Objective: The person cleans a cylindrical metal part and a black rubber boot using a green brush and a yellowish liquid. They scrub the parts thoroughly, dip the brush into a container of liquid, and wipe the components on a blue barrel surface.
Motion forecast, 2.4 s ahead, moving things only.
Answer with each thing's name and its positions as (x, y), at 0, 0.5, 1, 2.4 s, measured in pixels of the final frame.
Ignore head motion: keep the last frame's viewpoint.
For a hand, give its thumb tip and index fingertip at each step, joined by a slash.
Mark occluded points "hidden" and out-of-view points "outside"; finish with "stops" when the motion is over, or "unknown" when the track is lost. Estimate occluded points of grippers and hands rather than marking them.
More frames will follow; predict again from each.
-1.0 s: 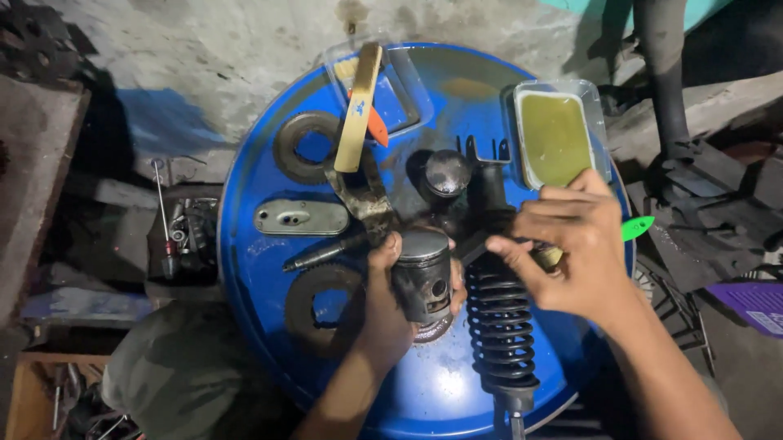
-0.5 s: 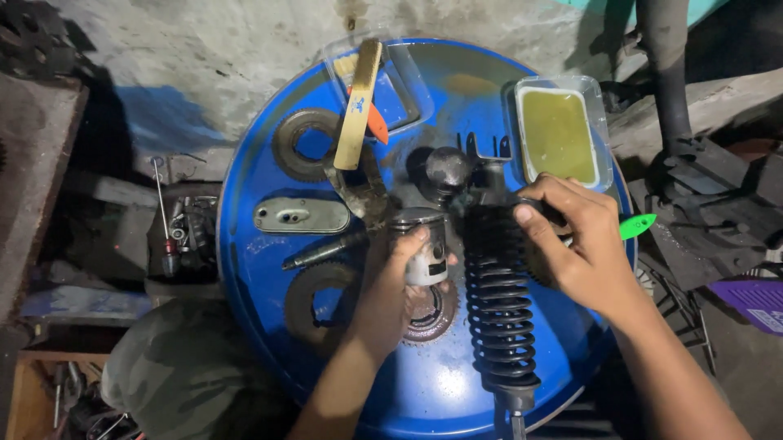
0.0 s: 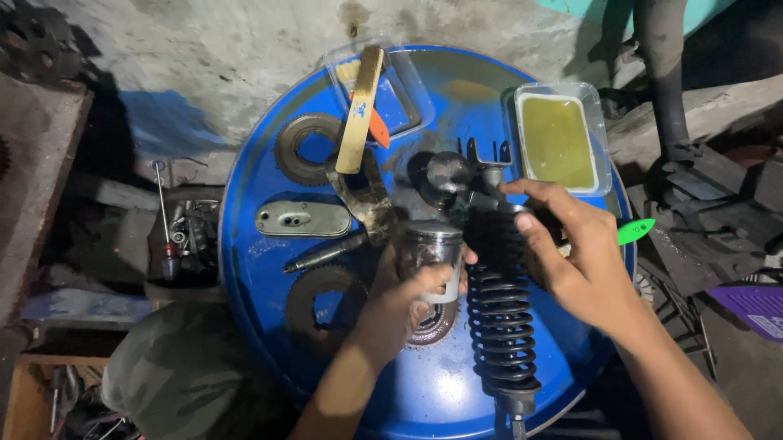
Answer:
cylindrical metal piston: (433, 260) (437, 244) (441, 254) (434, 254)
small dark scraping tool: (499, 205) (502, 214) (502, 221) (479, 248)
left hand: (448, 266)/(461, 242) (420, 238)/(468, 233) (450, 260)/(466, 229) (427, 230)/(453, 231)
right hand: (524, 217)/(507, 195) (530, 226)/(515, 207) (529, 234)/(516, 216) (502, 254)/(497, 231)

